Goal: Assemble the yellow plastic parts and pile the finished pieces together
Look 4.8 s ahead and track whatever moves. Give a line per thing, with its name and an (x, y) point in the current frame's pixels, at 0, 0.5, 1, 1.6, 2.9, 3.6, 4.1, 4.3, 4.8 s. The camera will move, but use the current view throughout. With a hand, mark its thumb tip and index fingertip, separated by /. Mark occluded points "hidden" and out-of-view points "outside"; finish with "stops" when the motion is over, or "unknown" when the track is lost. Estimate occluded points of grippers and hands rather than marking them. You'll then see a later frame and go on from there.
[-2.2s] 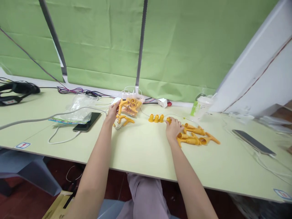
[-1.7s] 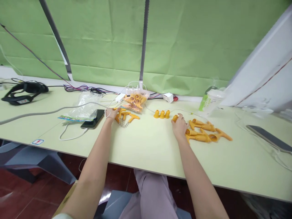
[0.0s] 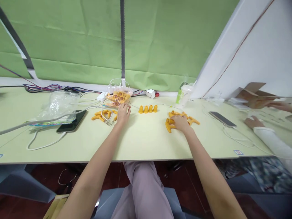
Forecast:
yellow T-handle corkscrew: (173, 120) (139, 110) (130, 111) (131, 110) (109, 99) (107, 104) (102, 112) hidden hidden
yellow corkscrew cap: hidden (148, 104) (144, 112) (144, 112) (147, 110) (147, 111) (143, 114) (142, 114) (141, 113)
left hand: (129, 109)/(132, 109) (138, 113)/(138, 108) (131, 107)/(132, 103) (133, 109)/(131, 113) (105, 99)/(108, 104) (106, 99)/(104, 105) (109, 107)/(105, 110) (107, 107)/(104, 108) (116, 105)/(115, 105)
right hand: (175, 124)/(171, 122) (144, 104)/(148, 101) (141, 113)/(145, 111) (142, 115)/(144, 113) (145, 110)/(147, 108) (147, 109)/(148, 112) (143, 114)/(144, 113) (143, 115)/(144, 111) (149, 115)/(146, 115)

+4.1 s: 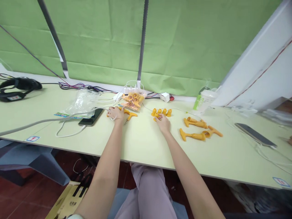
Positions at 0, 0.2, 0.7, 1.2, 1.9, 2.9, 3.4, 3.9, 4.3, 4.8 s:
yellow T-handle corkscrew: (183, 134) (183, 134) (183, 134) (180, 134) (151, 116) (148, 115) (128, 103) (123, 112) hidden hidden
yellow corkscrew cap: (199, 137) (199, 137) (199, 137) (192, 131) (164, 118) (161, 119) (167, 118) (165, 119) (160, 116) (160, 116)
yellow T-handle corkscrew: (186, 123) (186, 123) (186, 123) (186, 123) (186, 123) (186, 123) (186, 123) (186, 123) (186, 123) (179, 120)
left hand: (124, 107)/(120, 109) (122, 107)/(119, 108) (131, 106)/(130, 106) (146, 113)/(149, 108) (150, 113)/(154, 112) (148, 109)/(148, 113) (125, 98)/(127, 103) (131, 109)/(132, 111) (138, 106)/(139, 108) (143, 112)/(144, 113)
right hand: (156, 117)/(157, 116) (156, 119)/(158, 114) (162, 119)/(159, 118) (189, 131)/(187, 130) (164, 118)/(163, 115) (161, 119)/(160, 117) (164, 118)/(164, 115) (163, 119)/(164, 116) (161, 120)/(161, 116) (185, 119)/(182, 117)

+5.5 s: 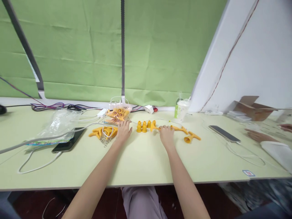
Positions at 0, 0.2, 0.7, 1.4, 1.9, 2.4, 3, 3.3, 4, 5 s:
yellow T-handle corkscrew: (152, 127) (138, 130) (134, 128) (136, 125) (108, 113) hidden hidden hidden hidden hidden
yellow corkscrew cap: (163, 129) (146, 130) (145, 128) (147, 126) (159, 125) (154, 130) (150, 127) stops
yellow T-handle corkscrew: (184, 130) (184, 130) (184, 130) (184, 130) (184, 130) (184, 130) (184, 130) (184, 130) (155, 122) (135, 124)
yellow corkscrew cap: (175, 128) (175, 128) (175, 128) (175, 128) (175, 128) (175, 128) (175, 128) (177, 129) (165, 120) (149, 127)
left hand: (131, 127)/(131, 124) (135, 128)/(137, 124) (133, 126)/(136, 121) (135, 128)/(138, 124) (111, 111)/(111, 111) unknown
right hand: (161, 130)/(159, 129) (145, 129)/(143, 126) (145, 129)/(143, 125) (147, 126)/(146, 123) (157, 123)/(159, 121) (155, 125)/(154, 124) (152, 130)/(150, 124) (166, 128)/(165, 122) (162, 120)/(166, 117) (146, 129)/(150, 127)

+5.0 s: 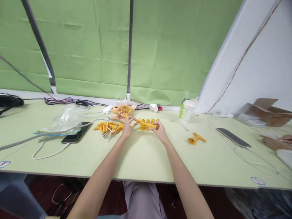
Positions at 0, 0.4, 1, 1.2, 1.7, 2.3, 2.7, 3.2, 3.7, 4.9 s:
yellow T-handle corkscrew: (138, 122) (133, 122) (109, 123) (106, 124) hidden hidden hidden hidden hidden hidden
yellow corkscrew cap: (152, 126) (150, 126) (160, 125) (157, 127) stops
yellow T-handle corkscrew: (199, 137) (199, 137) (199, 137) (199, 137) (199, 137) (199, 137) (191, 133) (136, 126) (135, 126) (134, 122)
yellow corkscrew cap: (192, 141) (192, 141) (192, 141) (192, 141) (192, 141) (192, 141) (172, 134) (147, 126) hidden (151, 127)
left hand: (137, 122)/(137, 122) (132, 119)/(132, 124) (114, 118)/(110, 120) (112, 119)/(109, 122) (119, 119)/(123, 119) (129, 125)/(133, 127) (131, 125)/(134, 126) (134, 124)/(138, 120) (136, 122)/(136, 133) (135, 126)/(137, 122)
right hand: (149, 127)/(153, 125) (153, 127)/(150, 123) (159, 125)/(161, 123) (156, 126)/(158, 123) (157, 128)/(158, 126) (163, 130)/(163, 126) (190, 137)/(189, 134) (149, 121)/(149, 123) unknown

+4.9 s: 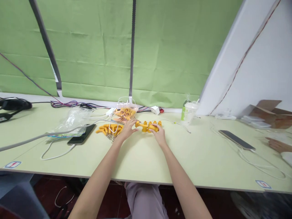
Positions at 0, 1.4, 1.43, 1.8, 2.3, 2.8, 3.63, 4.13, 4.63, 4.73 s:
yellow corkscrew cap: (154, 128) (146, 132) (145, 131) (145, 131) (140, 131) (137, 132) hidden hidden (144, 132) (144, 132)
clear zip bag of yellow corkscrews: (125, 114) (125, 114) (125, 114) (125, 114) (125, 114) (128, 113) (127, 115) (128, 113) (131, 108) (136, 106)
left hand: (138, 127)/(140, 124) (128, 120)/(128, 120) (130, 120)/(129, 121) (131, 123)/(131, 122) (126, 119)/(130, 113) (127, 116)/(130, 115) (127, 116)/(123, 114) (125, 116)/(122, 111) (128, 112)/(125, 105) (131, 112)/(129, 104)
right hand: (150, 128)/(150, 125) (144, 132)/(145, 129) (144, 133)/(145, 129) (145, 135)/(147, 132) (143, 135)/(141, 128) (137, 131)/(138, 128) (142, 130)/(142, 125) (143, 130)/(141, 127) (150, 125)/(148, 122) (160, 122)/(160, 119)

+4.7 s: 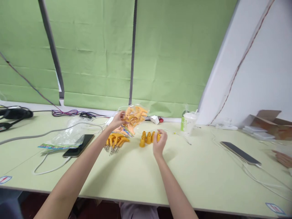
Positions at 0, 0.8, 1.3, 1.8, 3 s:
clear zip bag of yellow corkscrews: (134, 117) (165, 172) (167, 168) (165, 168) (164, 172)
yellow corkscrew with cap on: hidden hidden (195, 158) (204, 162) (204, 162)
left hand: (129, 123)/(128, 115) (150, 158)/(144, 150) (149, 152)/(148, 155) (148, 151)/(148, 154) (148, 150)/(148, 153)
right hand: (158, 134)/(159, 131) (178, 167)/(176, 161) (196, 156)/(195, 154) (180, 173)/(177, 165) (172, 172)/(168, 168)

